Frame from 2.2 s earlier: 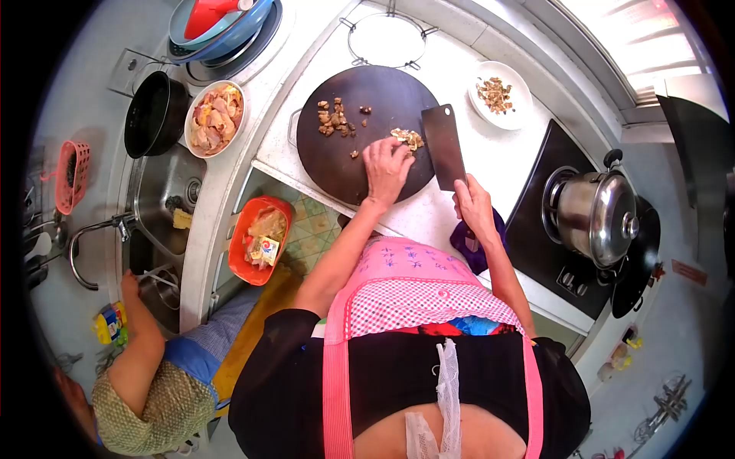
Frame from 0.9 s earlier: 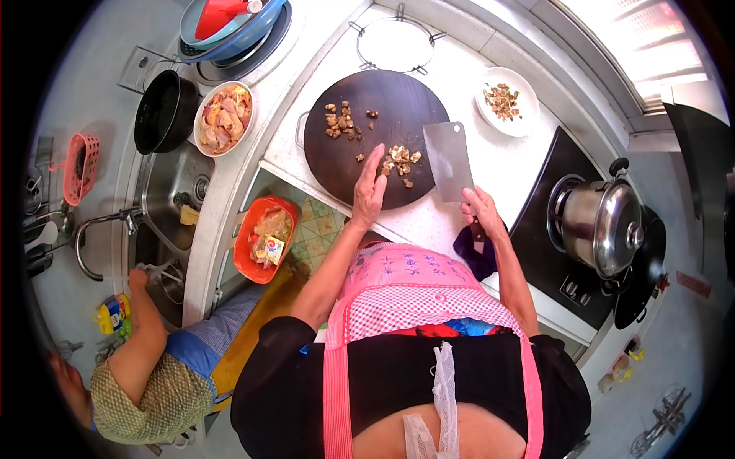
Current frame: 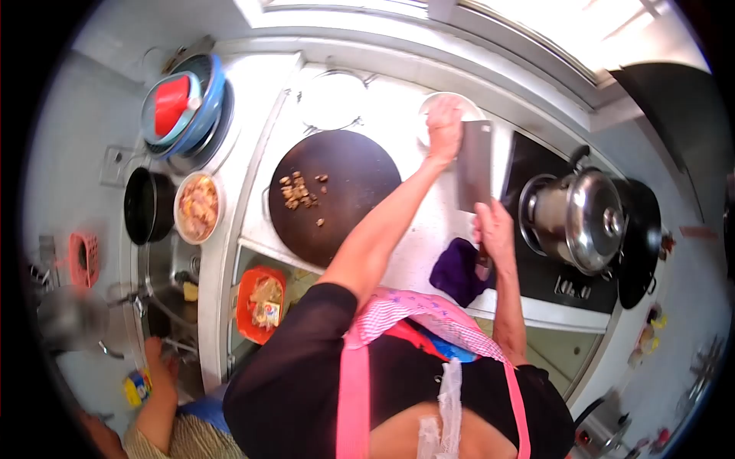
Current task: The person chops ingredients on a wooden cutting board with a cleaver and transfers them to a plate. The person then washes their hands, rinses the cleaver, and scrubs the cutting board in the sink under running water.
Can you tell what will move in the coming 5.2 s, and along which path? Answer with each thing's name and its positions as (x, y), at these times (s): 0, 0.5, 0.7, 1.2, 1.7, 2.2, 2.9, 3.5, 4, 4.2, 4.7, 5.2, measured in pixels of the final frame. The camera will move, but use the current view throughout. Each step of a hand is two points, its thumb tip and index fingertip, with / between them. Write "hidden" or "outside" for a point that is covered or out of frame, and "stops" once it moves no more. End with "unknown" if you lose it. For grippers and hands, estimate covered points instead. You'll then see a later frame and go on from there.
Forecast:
steel cleaver: (474, 169) (434, 197) (377, 194) (367, 201) (384, 196) (382, 200) (383, 199) (383, 199) (384, 192) (383, 187) (371, 207) (370, 203)
bunch of brown ginger chunks: (297, 192) (297, 192) (303, 193) (352, 204) (343, 211) (343, 211) (341, 214) (344, 222) stops
left hand: (462, 111)/(459, 101) (337, 159)/(334, 149) (294, 182)/(284, 171) (346, 204)/(346, 190) (305, 201)/(306, 188) (328, 204)/(325, 199) (335, 211)/(329, 191) (337, 224)/(324, 200) (381, 200)/(362, 174) (369, 219)/(343, 190) (364, 238)/(333, 212) (341, 232)/(314, 203)
right hand: (479, 205)/(476, 208) (447, 231)/(443, 231) (399, 217)/(397, 224) (386, 221)/(387, 227) (401, 227)/(402, 229) (407, 246)/(402, 216) (408, 243)/(405, 215) (404, 245)/(403, 217) (408, 234)/(405, 211) (408, 231)/(403, 210) (403, 254)/(390, 225) (404, 247)/(388, 225)

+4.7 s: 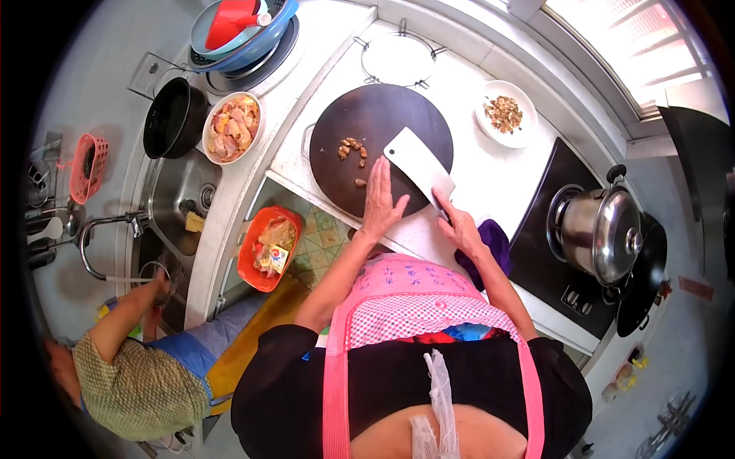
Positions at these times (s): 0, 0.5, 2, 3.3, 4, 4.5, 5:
steel cleaver: (421, 166) (421, 162) (419, 156) (432, 143) (436, 150) (429, 171) (495, 177)
left hand: (407, 195)/(385, 160) (387, 182)/(370, 145) unknown
right hand: (441, 221)/(437, 189) (442, 214)/(434, 188) (446, 215)/(439, 186) (453, 210)/(451, 177) (451, 213)/(449, 183) (451, 230)/(454, 189) (496, 231)/(489, 209)

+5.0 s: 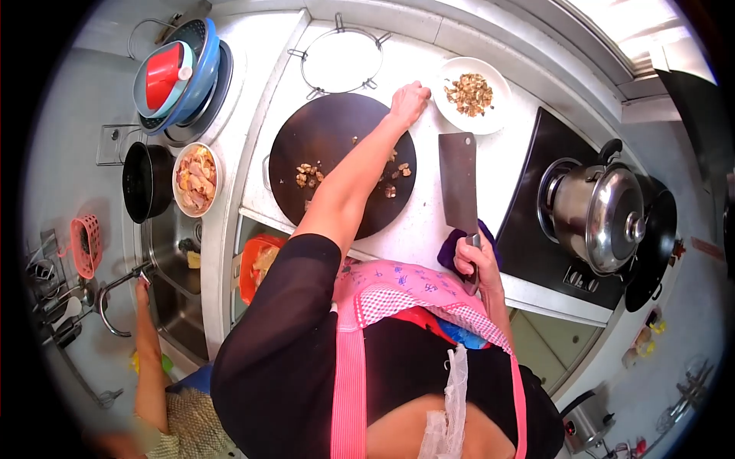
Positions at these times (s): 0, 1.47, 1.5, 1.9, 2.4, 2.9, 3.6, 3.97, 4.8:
steel cleaver: (458, 184) (399, 216) (398, 216) (396, 218) (402, 191) (411, 181) (413, 160) (396, 156) (398, 219)
left hand: (423, 99)/(429, 95) (367, 216)/(359, 208) (368, 215)/(360, 208) (376, 203)/(372, 201) (371, 195)/(370, 193) (362, 166)/(360, 159) (384, 159)/(382, 159) (352, 163)/(353, 156) (357, 218)/(349, 214)
right hand: (464, 247)/(457, 220) (428, 264)/(423, 240) (427, 265)/(423, 240) (425, 262)/(422, 242) (437, 235)/(433, 216) (450, 222)/(445, 209) (457, 189)/(451, 179) (439, 191)/(435, 182) (429, 260)/(427, 244)

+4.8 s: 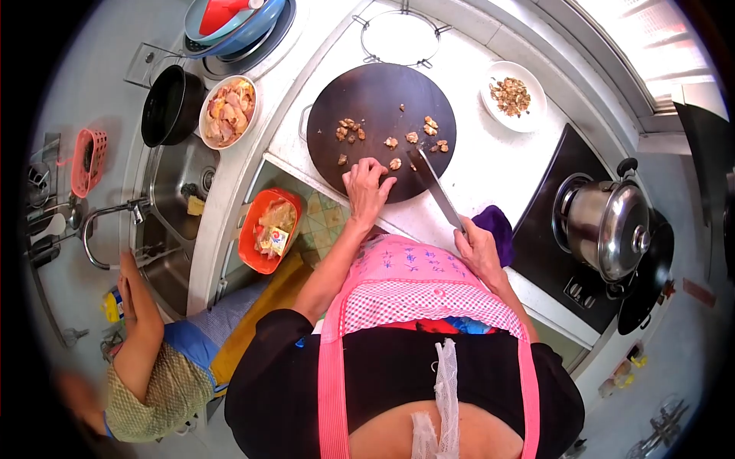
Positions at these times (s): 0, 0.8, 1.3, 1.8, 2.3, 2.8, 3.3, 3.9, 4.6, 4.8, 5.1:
steel cleaver: (434, 187) (465, 158) (435, 155) (465, 151) (543, 159) (423, 155) (414, 157) (451, 143) (427, 146) (429, 140) (448, 134)
bunch of brown ginger chunks: (418, 140) (418, 140) (413, 144) (477, 113) (532, 90) hidden hidden hidden hidden hidden hidden
small bunch of brown ginger chunks: (350, 131) (350, 131) (350, 131) (350, 131) (350, 131) (353, 130) (372, 139) (413, 158) stops
left hand: (393, 180)/(386, 173) (407, 134)/(402, 117) (408, 150)/(400, 123) (473, 116)/(468, 92) (509, 56)/(523, 65) (363, 141)/(349, 114) (399, 140)/(394, 124) (396, 136)/(386, 121) (391, 168)/(379, 143) (402, 175)/(381, 142) (394, 171)/(376, 142)
right hand: (458, 232)/(457, 217) (474, 200)/(468, 201) (447, 192)/(448, 196) (461, 191)/(460, 192) (531, 196)/(531, 201) (436, 195)/(435, 197) (420, 198)/(421, 200) (464, 198)/(462, 175) (446, 206)/(438, 175) (449, 200)/(443, 169) (448, 195)/(454, 173)

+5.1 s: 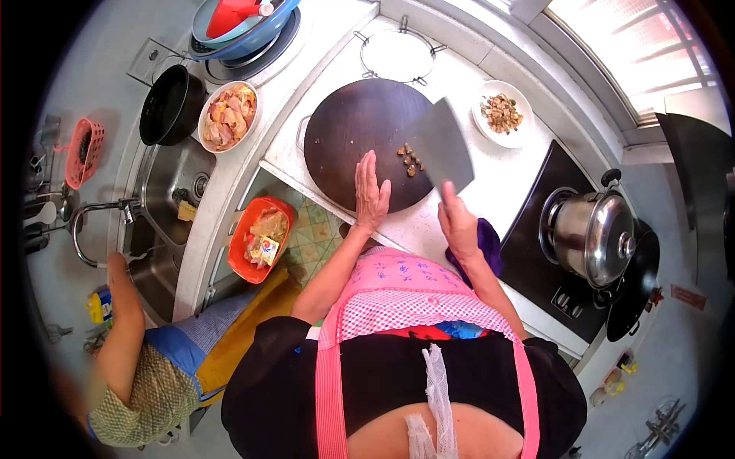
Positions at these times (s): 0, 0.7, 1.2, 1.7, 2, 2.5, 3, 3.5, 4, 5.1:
steel cleaver: (442, 147) (418, 162) (480, 126) (429, 158) (443, 152) (458, 144) (429, 159) (426, 173) (456, 180) (415, 169)
right hand: (441, 206)/(447, 183) (440, 221)/(430, 189) (456, 198)/(485, 169) (448, 217)/(448, 183) (447, 214)/(453, 184) (461, 217)/(473, 180) (451, 218)/(448, 183) (452, 228)/(443, 193) (459, 236)/(459, 202) (445, 220)/(431, 188)

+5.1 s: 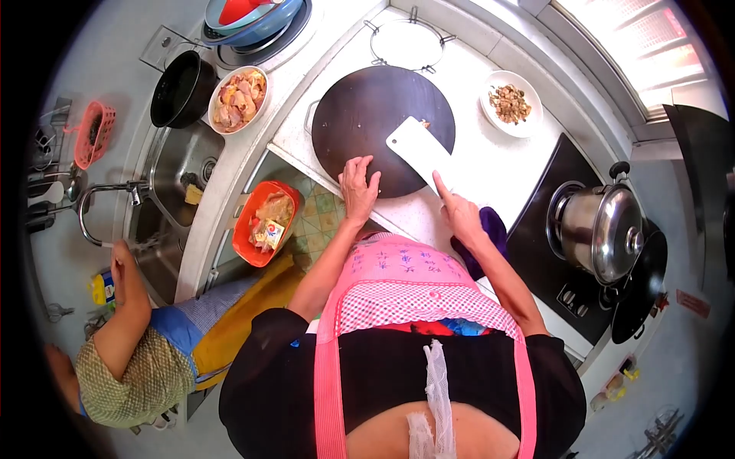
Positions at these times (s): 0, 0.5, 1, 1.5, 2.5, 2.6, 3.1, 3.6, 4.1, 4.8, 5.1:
steel cleaver: (421, 154) (417, 156) (459, 159) (453, 178) (425, 173) (422, 168) (407, 158) (417, 115) (403, 106) (440, 122) (423, 108)
left hand: (377, 173)/(370, 158) (371, 170)/(366, 155) (371, 177)/(368, 161) (396, 171)/(397, 160) (406, 163)/(401, 156) (406, 165)/(401, 157) (388, 155)/(383, 144) (389, 150)/(385, 144) (407, 134)/(403, 126) (421, 136)/(422, 134) (415, 133)/(411, 131)
right hand: (450, 206)/(436, 173) (449, 204)/(431, 171) (461, 218)/(469, 184) (462, 225)/(462, 208) (445, 219)/(444, 197) (443, 213)/(442, 191) (428, 208)/(427, 186) (426, 166)/(430, 144) (415, 153)/(421, 138) (450, 164)/(453, 153) (437, 149)/(439, 137)

